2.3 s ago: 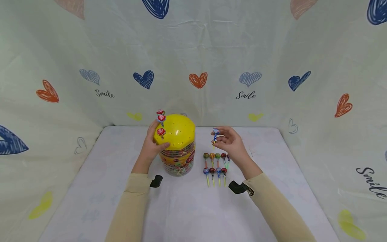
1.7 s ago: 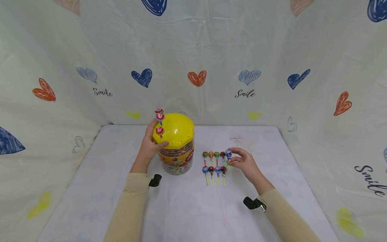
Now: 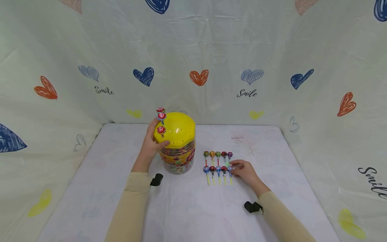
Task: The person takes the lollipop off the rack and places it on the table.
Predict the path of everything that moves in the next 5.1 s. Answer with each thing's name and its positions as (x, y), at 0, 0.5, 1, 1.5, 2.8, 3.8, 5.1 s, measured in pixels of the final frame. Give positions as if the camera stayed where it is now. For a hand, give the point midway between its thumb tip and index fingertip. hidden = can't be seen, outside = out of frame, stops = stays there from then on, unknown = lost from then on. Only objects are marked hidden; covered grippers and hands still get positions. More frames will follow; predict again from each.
green lollipop with green stick: (160, 110) (160, 110) (160, 110) (160, 110) (160, 111) (181, 105) (233, 146)
right hand: (230, 168) (220, 150) (196, 136) (178, 124) (160, 119) (181, 110) (231, 149)

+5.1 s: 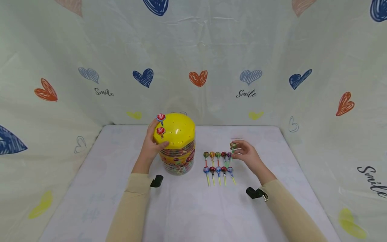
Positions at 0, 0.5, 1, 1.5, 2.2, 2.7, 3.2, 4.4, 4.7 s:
green lollipop with green stick: (233, 147) (235, 160) (236, 164) stops
right hand: (231, 149) (234, 163) (234, 167) (232, 168) (234, 161) (218, 146) (194, 135) (163, 128) (162, 128)

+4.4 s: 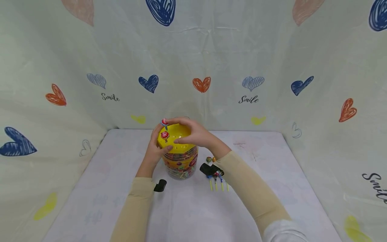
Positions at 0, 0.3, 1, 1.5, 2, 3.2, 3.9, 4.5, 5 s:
pink and blue lollipop: (164, 122) (164, 122) (164, 120) (195, 119) (227, 135) (245, 165) (244, 168) stops
right hand: (167, 132) (166, 131) (164, 127) (194, 125) (226, 139) (243, 167) (242, 171) stops

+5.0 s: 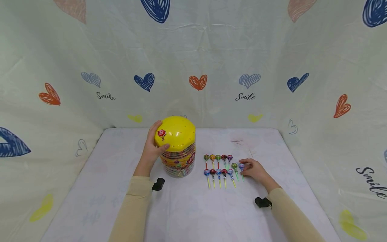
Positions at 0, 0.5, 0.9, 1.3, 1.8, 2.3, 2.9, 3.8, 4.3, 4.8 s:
orange and red lollipop: (161, 134) (161, 134) (161, 134) (161, 134) (161, 134) (161, 134) (161, 133) (166, 125) (199, 124) (221, 136)
right hand: (239, 169) (232, 156) (215, 147) (195, 139) (177, 132) (166, 136) (161, 137) (164, 125) (197, 125) (220, 137)

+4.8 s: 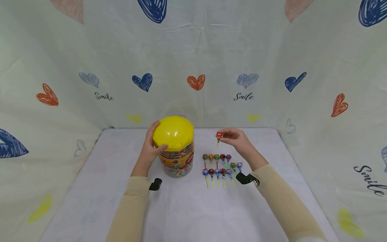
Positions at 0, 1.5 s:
orange and red lollipop: (219, 136) (247, 165)
right hand: (218, 137) (247, 164)

